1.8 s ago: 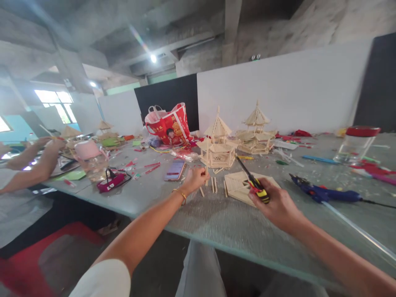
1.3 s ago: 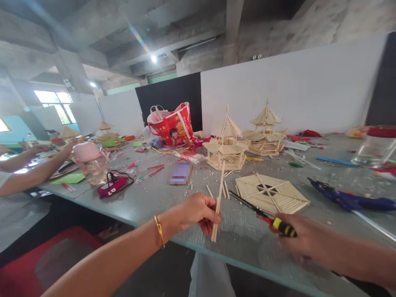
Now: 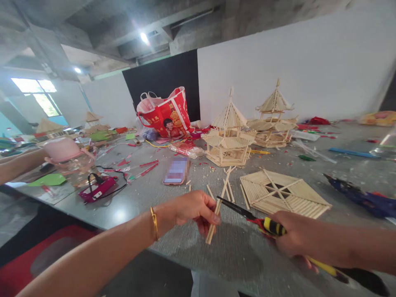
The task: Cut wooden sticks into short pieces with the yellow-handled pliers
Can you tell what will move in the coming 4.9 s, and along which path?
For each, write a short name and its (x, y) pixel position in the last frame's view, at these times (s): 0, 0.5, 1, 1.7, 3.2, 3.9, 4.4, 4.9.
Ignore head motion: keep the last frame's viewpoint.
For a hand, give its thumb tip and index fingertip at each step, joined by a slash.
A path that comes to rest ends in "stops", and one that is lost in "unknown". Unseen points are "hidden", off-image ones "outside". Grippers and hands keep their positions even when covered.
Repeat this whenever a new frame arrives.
yellow-handled pliers: (272, 226) (274, 222) (269, 223) (261, 229) hidden (245, 247) stops
small bunch of wooden sticks: (217, 210) (215, 205) (213, 200) (210, 208) (195, 200) (207, 204) (219, 203) (174, 202)
left hand: (225, 223)/(215, 223) (223, 212)/(221, 213) (215, 204)/(215, 214) (209, 212)/(211, 216) (196, 207)/(193, 217) (211, 207)/(206, 222) (223, 205)/(220, 222) (183, 203)/(188, 217)
right hand: (282, 254)/(275, 245) (284, 248)/(277, 239) (281, 248)/(277, 241) (280, 261)/(284, 261) unknown

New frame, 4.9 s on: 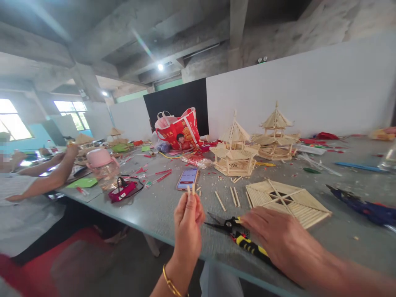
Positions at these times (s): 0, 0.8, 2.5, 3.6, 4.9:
yellow-handled pliers: (243, 236) (243, 236) hidden (327, 208) (292, 199)
small bunch of wooden sticks: (191, 193) (223, 211) (221, 180) (237, 196) (247, 203)
left hand: (197, 193)/(200, 206) (233, 212)/(226, 223) (227, 176)/(223, 183) (244, 193)/(248, 192) (256, 205)/(252, 208)
right hand: (250, 221)/(245, 230) (228, 233)/(233, 239) unknown

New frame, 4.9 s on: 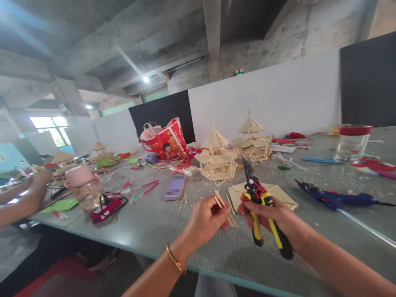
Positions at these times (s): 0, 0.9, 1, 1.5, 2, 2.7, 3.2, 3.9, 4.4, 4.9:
yellow-handled pliers: (259, 200) (266, 197) (266, 198) (265, 197) (266, 197) (264, 198) (261, 201) (261, 212) (264, 203) (266, 201)
small bunch of wooden sticks: (224, 208) (221, 201) (220, 200) (221, 201) (224, 201) (219, 195) (236, 192) (239, 207) (220, 200) (221, 202)
left hand: (231, 209)/(229, 212) (226, 208)/(223, 213) (226, 208)/(223, 212) (227, 210)/(223, 213) (228, 210)/(225, 212) (228, 201)/(225, 198) (247, 202)/(245, 200) (229, 203)/(234, 206) (226, 205)/(223, 207) (225, 207)/(224, 209)
right hand: (244, 202)/(241, 202) (255, 186)/(252, 196) (255, 187)/(252, 196) (254, 188)/(252, 197) (253, 189)/(252, 198) (247, 201)/(249, 201) (245, 212)/(250, 213) (252, 220)/(250, 217) (254, 203)/(248, 205) (255, 204)/(249, 204)

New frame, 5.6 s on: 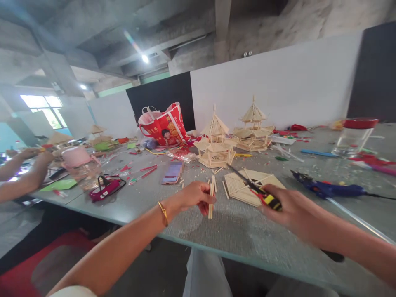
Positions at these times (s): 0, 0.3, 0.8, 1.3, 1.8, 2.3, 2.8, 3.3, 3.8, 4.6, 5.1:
yellow-handled pliers: (266, 196) (269, 216) (260, 216) (257, 213) (251, 212) (242, 195) (239, 194) (237, 195) (236, 195) (225, 181) (229, 182)
small bunch of wooden sticks: (212, 198) (213, 202) (212, 206) (211, 205) (208, 206) (203, 183) (203, 183) (199, 182) (199, 181) (196, 171) (197, 170)
left hand: (220, 202)/(213, 200) (219, 209)/(215, 208) (219, 211)/(214, 211) (218, 213)/(213, 210) (212, 209)/(209, 208) (206, 189)/(202, 199) (202, 189)/(203, 196) (201, 187)/(200, 191) (200, 186)/(200, 193) (195, 174)/(197, 182) (198, 175)/(197, 182)
right hand: (257, 204)/(258, 202) (264, 221)/(260, 218) (258, 224)/(254, 223) (257, 221)/(253, 222) (250, 218)/(246, 219) (246, 206)/(244, 206) (244, 207)/(241, 207) (243, 210)/(239, 206) (238, 213)/(236, 209) (228, 192)/(230, 191) (230, 198)/(226, 194)

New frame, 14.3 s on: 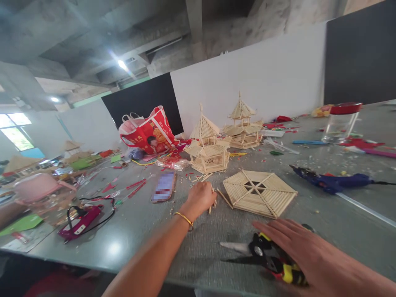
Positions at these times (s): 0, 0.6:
left hand: (213, 193)/(211, 193) (208, 203)/(209, 212)

